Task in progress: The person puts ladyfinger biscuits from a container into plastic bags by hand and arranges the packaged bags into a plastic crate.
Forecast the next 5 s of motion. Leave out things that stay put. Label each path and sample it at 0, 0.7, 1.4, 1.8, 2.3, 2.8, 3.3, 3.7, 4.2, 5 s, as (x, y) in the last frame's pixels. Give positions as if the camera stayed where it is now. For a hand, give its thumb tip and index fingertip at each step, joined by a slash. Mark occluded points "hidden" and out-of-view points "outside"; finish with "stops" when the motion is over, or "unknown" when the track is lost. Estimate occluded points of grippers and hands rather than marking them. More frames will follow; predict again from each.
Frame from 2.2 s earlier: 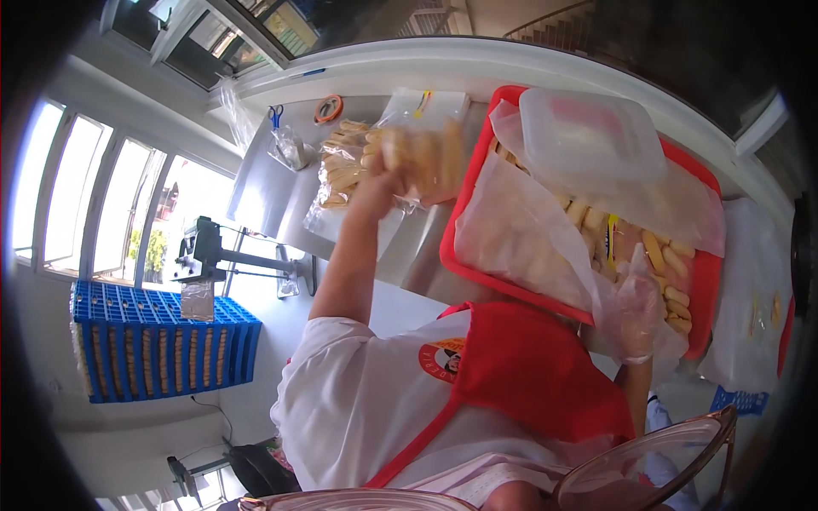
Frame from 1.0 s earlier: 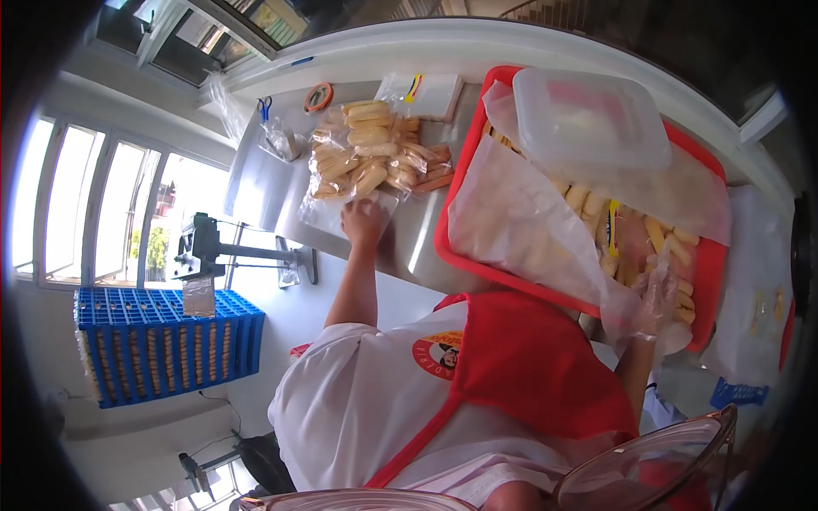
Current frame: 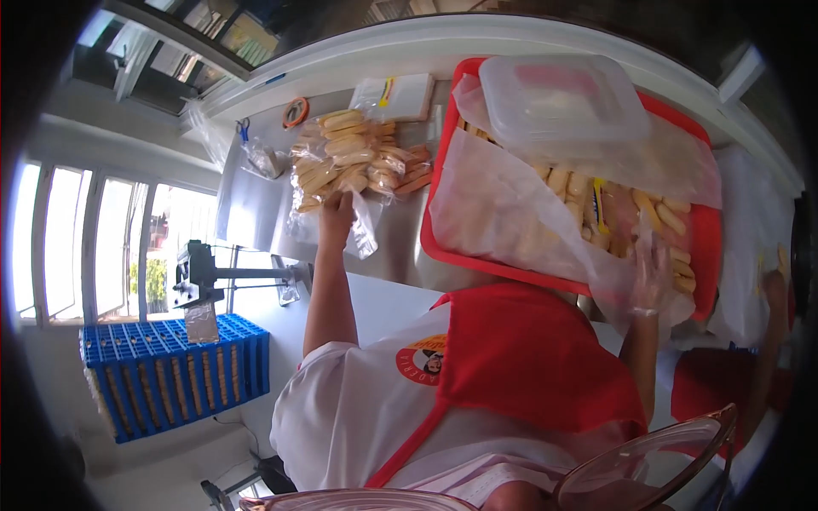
clear plastic bag: (362, 227) (535, 236) (550, 233) (547, 229) (546, 231) (546, 205) (576, 228) (592, 208) (568, 217) (539, 213)
pair of ladyfinger biscuits: hidden hidden hidden hidden (662, 229) (606, 236) (590, 212) (577, 195) (546, 211) (519, 208)
left hand: (348, 195)/(350, 208) (526, 220)/(534, 228) (523, 214)/(549, 195) (522, 216)/(546, 196) (521, 214)/(543, 195) (562, 219)/(586, 201) (587, 274)/(615, 252) (595, 285)/(626, 278) (541, 186)/(564, 181) (509, 175)/(531, 174)
right hand: (637, 244)/(642, 233) (643, 229)/(643, 214) (682, 245)/(673, 225) (650, 242)/(647, 224) (657, 242)/(659, 227) (616, 255)/(617, 235) (581, 278)/(579, 256) (585, 221)/(577, 203) (556, 252)/(559, 219) (667, 274)/(667, 257)

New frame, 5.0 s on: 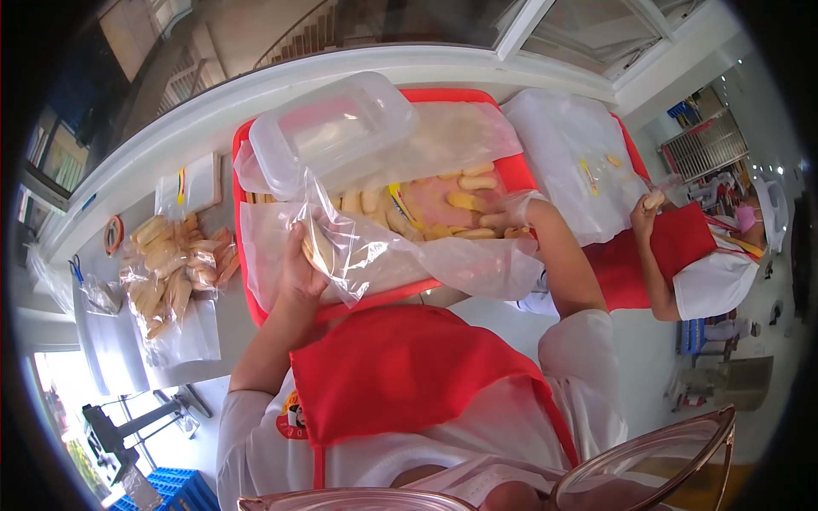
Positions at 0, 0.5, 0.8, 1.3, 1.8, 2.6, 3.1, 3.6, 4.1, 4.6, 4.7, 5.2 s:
clear plastic bag: (337, 245) (336, 243) (339, 240) (335, 240) (336, 238) (334, 233) (335, 216) (318, 215) (342, 213) (329, 217) (346, 226) (341, 257)
pair of ladyfinger biscuits: (318, 249) (317, 246) (319, 245) (316, 246) (319, 247) (319, 246) (327, 233) (320, 240) (326, 234) (325, 236) (341, 243) (334, 270)
pair of ladyfinger biscuits: hidden hidden hidden hidden hidden (463, 194) (425, 227) (383, 259) (376, 215) (324, 203) (342, 213) (320, 252)
left hand: (297, 224)/(317, 213) (297, 224)/(314, 214) (301, 222)/(318, 212) (300, 223)/(316, 212) (301, 224)/(315, 213) (298, 224)/(314, 212) (294, 211)/(316, 195) (283, 217)/(303, 196) (307, 220)/(323, 192) (293, 224)/(317, 193) (260, 234)/(306, 200) (280, 235)/(297, 231)
right hand: (491, 231)/(486, 217) (483, 220)/(481, 204) (488, 202)/(488, 194) (462, 198)/(460, 195) (463, 213)/(455, 200) (457, 207)/(454, 191) (450, 238)/(442, 214) (398, 282)/(399, 237) (394, 249)/(407, 215) (370, 230)/(361, 194) (385, 231)/(372, 198) (461, 193)/(458, 187)

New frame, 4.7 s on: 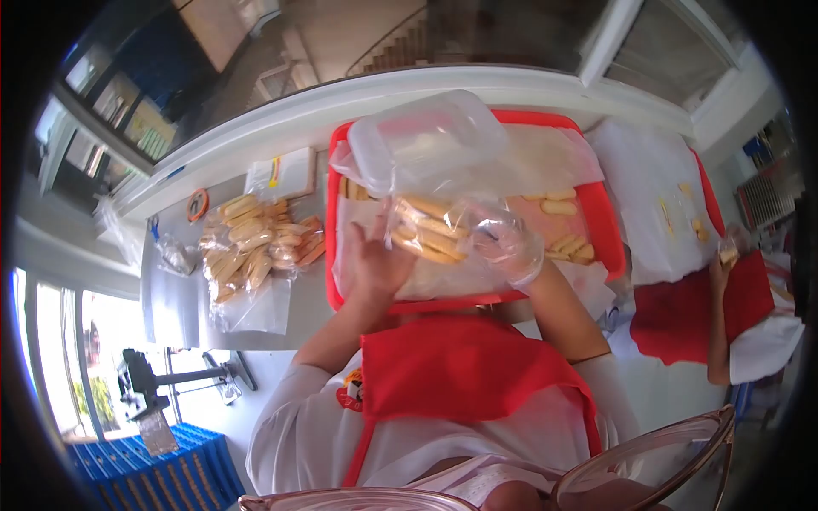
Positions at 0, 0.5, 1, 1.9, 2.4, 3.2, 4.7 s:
clear plastic bag: (435, 227) (423, 258) (411, 251) (408, 252) (411, 249) (413, 246) (448, 257)
pair of ladyfinger biscuits: (427, 243) (415, 269) (402, 264) (402, 264) (405, 261) (406, 261) (444, 273)
pair of ladyfinger biscuits: (432, 216) (405, 250) (392, 245) (389, 244) (392, 240) (394, 239) (437, 254)
pair of ladyfinger biscuits: hidden hidden hidden (550, 219) (542, 228) (546, 214) (489, 239)
left hand: (353, 223)/(399, 200) (369, 229)/(386, 228) (362, 221)/(382, 214) (358, 221)/(376, 213) (362, 220)/(378, 214) (362, 220)/(379, 215) (389, 230)/(415, 223)
right hand: (469, 237)/(461, 205) (542, 213)/(539, 207) (550, 226)/(555, 195) (554, 243)/(555, 199) (542, 233)/(539, 213) (548, 230)/(551, 214) (521, 240)/(513, 233)

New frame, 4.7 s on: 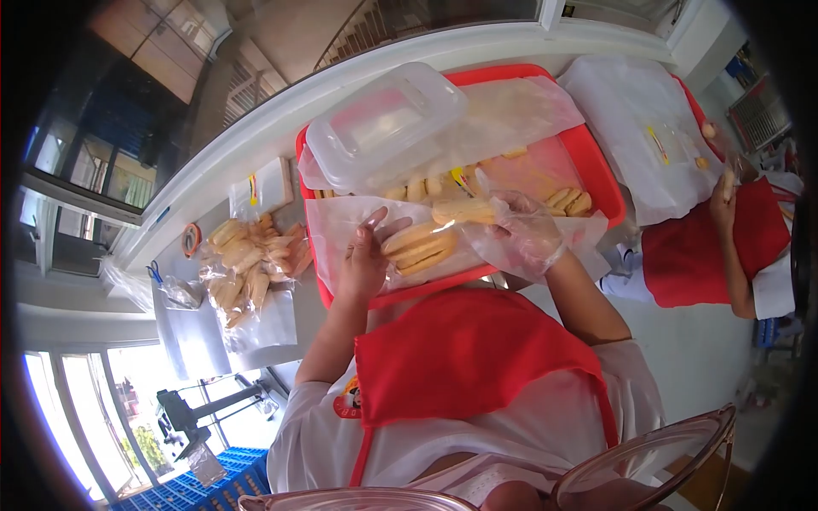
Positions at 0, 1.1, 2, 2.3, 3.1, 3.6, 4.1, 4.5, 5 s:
clear plastic bag: (424, 240) (430, 256) (432, 249) (442, 249) (450, 231) (462, 263) (462, 268) (460, 269) (455, 276)
pair of ladyfinger biscuits: (426, 257) (432, 276) (432, 273) (446, 271) (473, 245) (489, 278) (489, 279) (486, 279) (479, 289)
pair of ladyfinger biscuits: (414, 239) (423, 255) (421, 255) (435, 256) (449, 241) (466, 276) (465, 278) (461, 280) (453, 290)
pair of ladyfinger biscuits: (464, 212) (466, 220) (441, 222) (444, 225) (426, 201) (441, 260) (439, 265) (438, 276) (430, 290)
left hand: (359, 225)/(386, 211) (375, 240)/(400, 221) (411, 259)/(392, 230) (424, 266)/(404, 234) (446, 222)/(433, 196) (431, 250)/(438, 234) (420, 233)/(419, 235) (426, 216)/(425, 218) (431, 212)/(437, 213)
right hand: (498, 207)/(490, 200) (498, 222)/(477, 201) (476, 211)/(462, 198) (480, 201)/(463, 186) (434, 173)/(432, 162) (435, 230)/(434, 211) (427, 236)/(438, 221) (436, 254)/(445, 224) (441, 269)/(444, 252)

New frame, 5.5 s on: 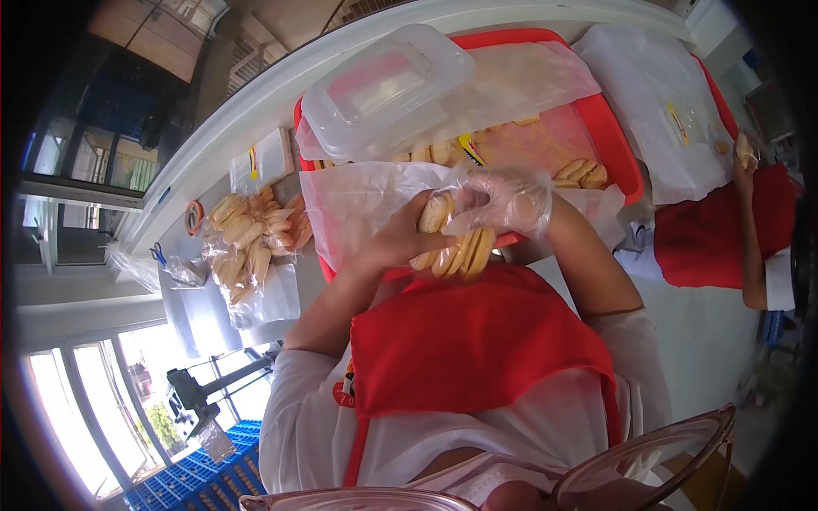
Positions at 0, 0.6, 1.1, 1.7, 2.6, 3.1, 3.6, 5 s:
clear bag of ladyfingers: (235, 221) (235, 221) (235, 221) (235, 221) (235, 221) (230, 230) (228, 263) (393, 477)
clear plastic bag: (454, 239) (430, 212) (415, 209) (251, 258) (251, 326) (245, 319) (210, 313) (407, 490)
pair of ladyfinger biscuits: (477, 253) (441, 237) (420, 237) hidden hidden hidden hidden hidden
pair of ladyfinger biscuits: (452, 255) (430, 218) (414, 212) hidden hidden hidden hidden hidden
pair of ladyfinger biscuits: (432, 227) (419, 192) (412, 184) hidden hidden hidden hidden hidden
left hand: (456, 245)/(445, 197) (393, 218)/(384, 190) (392, 227)/(393, 189) (228, 280)/(241, 256) (253, 352)/(248, 323) (238, 324)/(239, 323) (209, 320)/(208, 315) (414, 500)/(413, 497)
right hand: (465, 216)/(468, 206) (466, 202)/(468, 204) (459, 199)/(456, 197) (511, 162)/(513, 147) (240, 306)/(240, 307) (224, 256)/(214, 242) (214, 267)/(213, 267) (390, 487)/(393, 480)

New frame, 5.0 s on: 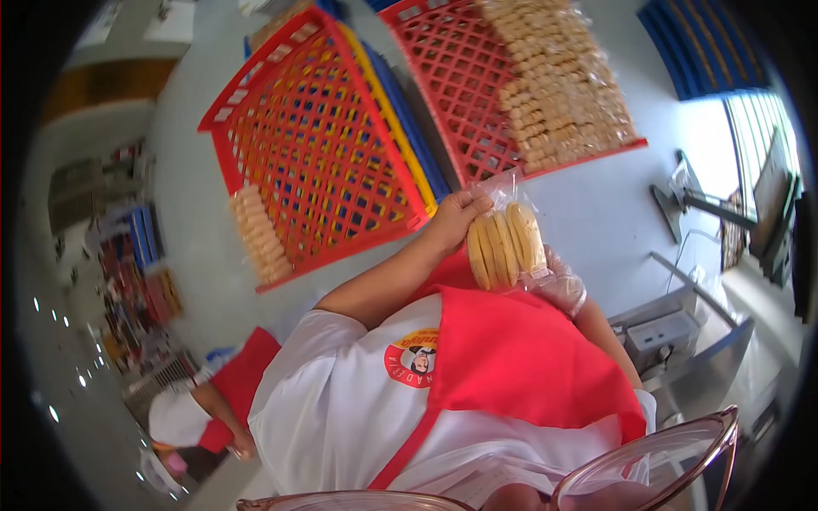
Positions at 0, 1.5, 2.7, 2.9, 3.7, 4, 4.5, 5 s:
clear bag of ladyfingers: (524, 243) (277, 254) (289, 249) (292, 254) hidden hidden hidden hidden
clear plastic bag: (498, 245) (259, 266) (284, 264) (283, 267) hidden hidden hidden hidden
left hand: (487, 203)/(490, 204) (252, 248)/(250, 245) (287, 235)/(293, 234) (288, 239)/(296, 237) (376, 208)/(382, 195) (552, 334)/(565, 334) (637, 428)/(638, 435) (596, 454)/(600, 456)
right hand: (523, 280)/(524, 251) (267, 240)/(274, 238) (286, 227)/(299, 233) (293, 230)/(299, 235) (456, 280)/(460, 264) (600, 450)/(614, 442) (563, 467)/(561, 463) (552, 478)/(547, 475)

